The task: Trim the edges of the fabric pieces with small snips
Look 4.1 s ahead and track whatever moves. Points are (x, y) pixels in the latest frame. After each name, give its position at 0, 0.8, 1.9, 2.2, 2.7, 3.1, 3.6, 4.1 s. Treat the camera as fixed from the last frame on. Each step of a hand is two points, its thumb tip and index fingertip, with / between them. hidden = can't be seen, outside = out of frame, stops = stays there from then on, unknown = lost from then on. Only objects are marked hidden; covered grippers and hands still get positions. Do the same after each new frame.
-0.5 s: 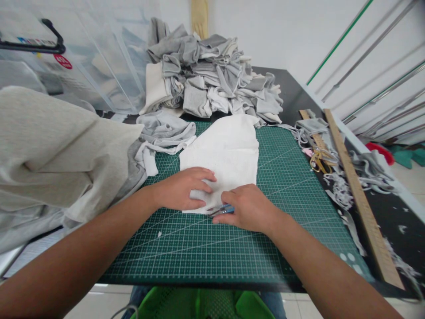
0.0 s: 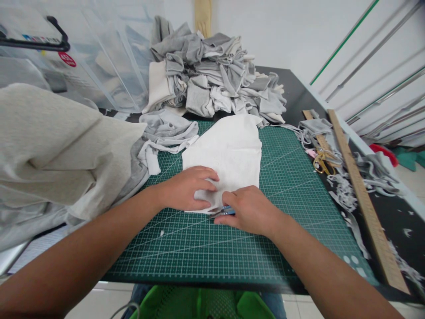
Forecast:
blue thread snips: (224, 211) (220, 214) (222, 212) (221, 213) (217, 216) (217, 222) (225, 212) (224, 212)
right hand: (217, 221)/(226, 203) (213, 226)/(221, 205) (215, 222)/(224, 203) (214, 223)/(223, 204) (209, 227)/(217, 206) (210, 235)/(216, 212) (216, 222)/(227, 204) (216, 222)/(226, 204)

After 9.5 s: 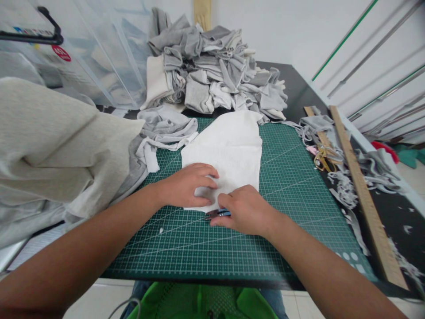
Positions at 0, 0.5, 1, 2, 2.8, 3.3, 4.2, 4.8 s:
blue thread snips: (220, 214) (222, 212) (220, 222) (234, 198) (239, 184) (241, 177) (236, 185) (238, 181)
white fabric piece: (225, 158) (225, 157) (225, 157) (227, 157) (232, 153) (237, 151) (234, 150) (233, 149)
left hand: (210, 203)/(219, 190) (210, 203)/(218, 190) (210, 203)/(218, 190) (212, 201)/(219, 189) (211, 200)/(221, 180) (209, 183)/(214, 174) (217, 190)/(226, 174) (207, 179)/(214, 179)
right hand: (213, 224)/(222, 205) (214, 220)/(223, 204) (211, 234)/(221, 217) (225, 206)/(234, 196) (229, 186)/(241, 182) (232, 176)/(245, 179) (227, 186)/(237, 182) (229, 183)/(241, 180)

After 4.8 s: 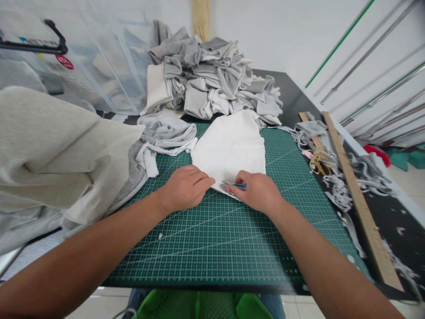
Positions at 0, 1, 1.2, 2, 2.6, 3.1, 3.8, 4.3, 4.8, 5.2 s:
blue thread snips: (236, 185) (238, 182) (239, 182) (239, 182) (239, 183) (232, 203) stops
left hand: (206, 184)/(213, 184) (195, 193)/(199, 199) (198, 188)/(197, 195) (214, 209)/(204, 203) (210, 204)/(219, 203) stops
right hand: (227, 187)/(239, 184) (230, 184)/(242, 182) (230, 184)/(243, 182) (230, 184)/(242, 182) (231, 185)/(242, 183) (224, 212)/(233, 203) (225, 214)/(231, 202) stops

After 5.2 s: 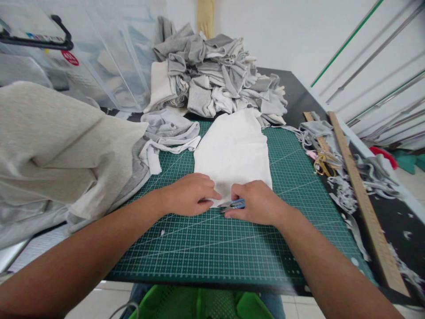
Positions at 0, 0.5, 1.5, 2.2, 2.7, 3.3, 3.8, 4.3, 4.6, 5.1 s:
blue thread snips: (233, 205) (232, 205) (232, 204) (229, 214) (237, 214) (231, 206) (230, 208) (228, 209) (226, 208) (230, 211)
left hand: (211, 203)/(222, 201) (212, 202)/(222, 202) (211, 202)/(222, 202) (202, 204)/(218, 207) (209, 200)/(219, 204) (214, 202)/(218, 202) stops
right hand: (227, 215)/(234, 201) (228, 215)/(234, 201) (226, 213)/(234, 200) (224, 226)/(230, 210) (231, 228)/(238, 214) (226, 215)/(232, 203) (224, 216)/(230, 203) (223, 219)/(230, 203) (221, 218)/(227, 202) (223, 218)/(232, 207)

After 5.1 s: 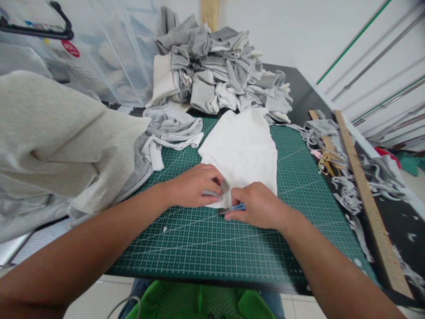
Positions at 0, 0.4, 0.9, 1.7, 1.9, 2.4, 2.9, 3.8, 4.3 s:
blue thread snips: (232, 209) (233, 206) (232, 205) (230, 206) (229, 206) (228, 207) (230, 209) (232, 205) (252, 170)
right hand: (226, 216)/(235, 205) (226, 214)/(233, 203) (225, 212)/(233, 201) (224, 214)/(232, 202) (223, 214)/(230, 201) (221, 213)/(230, 202) (221, 219)/(230, 204) (223, 214)/(231, 202) (257, 174)/(252, 171)

